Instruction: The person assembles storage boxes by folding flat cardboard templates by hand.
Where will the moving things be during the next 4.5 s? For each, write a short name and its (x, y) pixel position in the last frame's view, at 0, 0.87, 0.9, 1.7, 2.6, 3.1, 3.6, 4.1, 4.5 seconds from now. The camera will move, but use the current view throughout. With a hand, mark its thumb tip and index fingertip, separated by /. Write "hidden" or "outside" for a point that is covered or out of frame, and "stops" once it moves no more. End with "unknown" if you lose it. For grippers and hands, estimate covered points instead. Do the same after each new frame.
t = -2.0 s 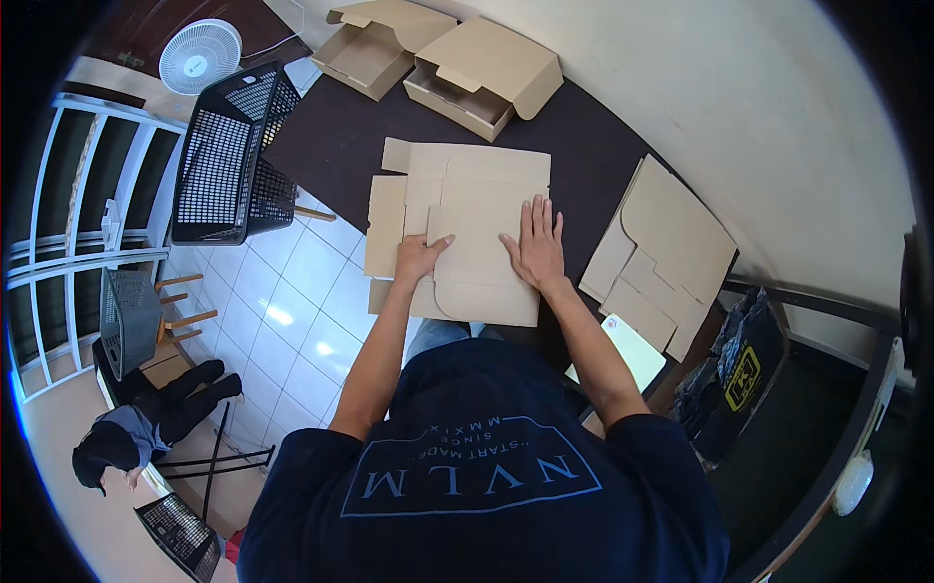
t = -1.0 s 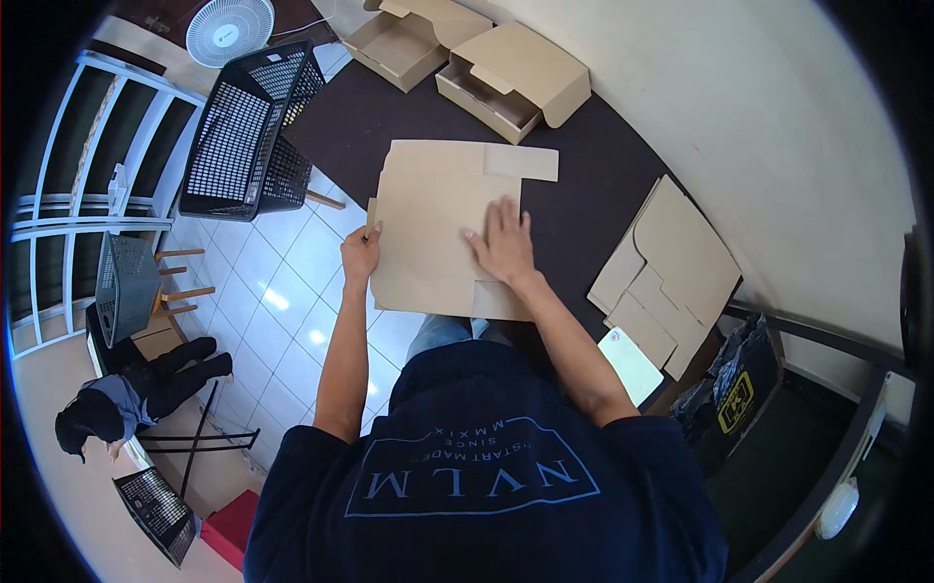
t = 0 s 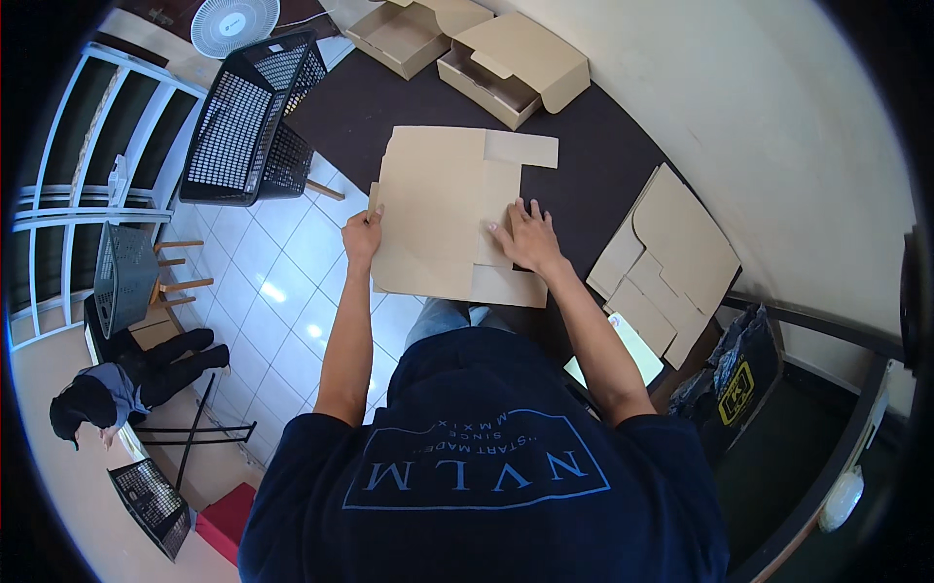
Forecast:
brown cardboard box template: (452, 214) (461, 207) (468, 209) (522, 217) stops
left hand: (380, 207)/(375, 219) (396, 182)/(413, 183) (417, 183)/(433, 184) (550, 275)/(551, 251) (560, 254)/(558, 217) stops
right hand: (492, 224)/(514, 205) (545, 270)/(542, 269) (560, 262)/(554, 261) (638, 219)/(633, 231) (567, 270)/(574, 259) (537, 295)/(545, 278) (566, 287)/(568, 272) (604, 293)/(606, 282) (622, 291)/(623, 281)

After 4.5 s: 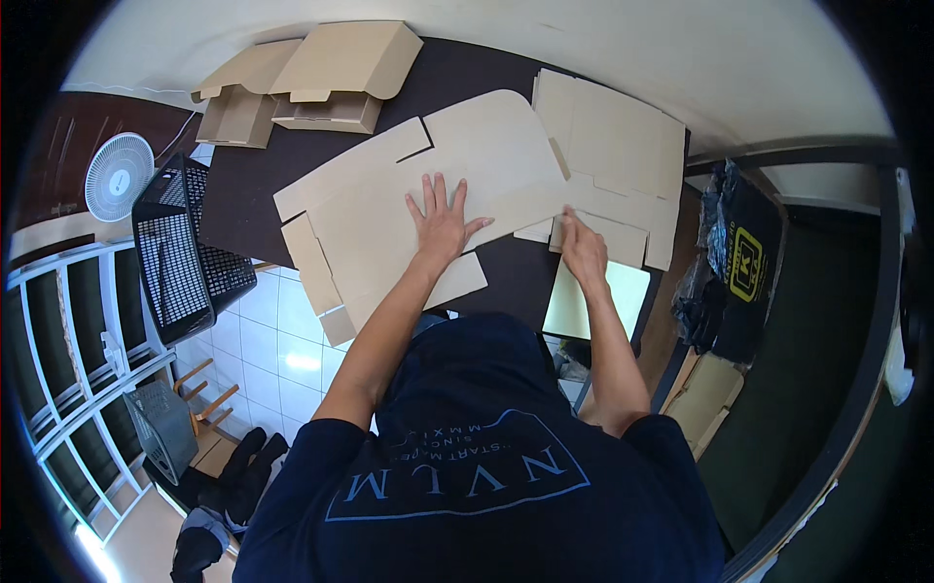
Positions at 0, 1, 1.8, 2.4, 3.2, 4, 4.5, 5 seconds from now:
brown cardboard box template: (423, 208) (426, 218) (427, 220) (433, 223) (431, 212) (456, 190) (408, 194) (475, 197)
left hand: (489, 223)/(461, 182) (484, 183)/(479, 155) (492, 201)/(477, 162) unknown
right hand: (567, 222)/(567, 210) (547, 152)/(544, 162) (462, 163)/(486, 138) (501, 145)/(529, 126) (568, 205)/(587, 193) (584, 112)/(612, 104) (587, 106)/(596, 89) (604, 131)/(625, 129)

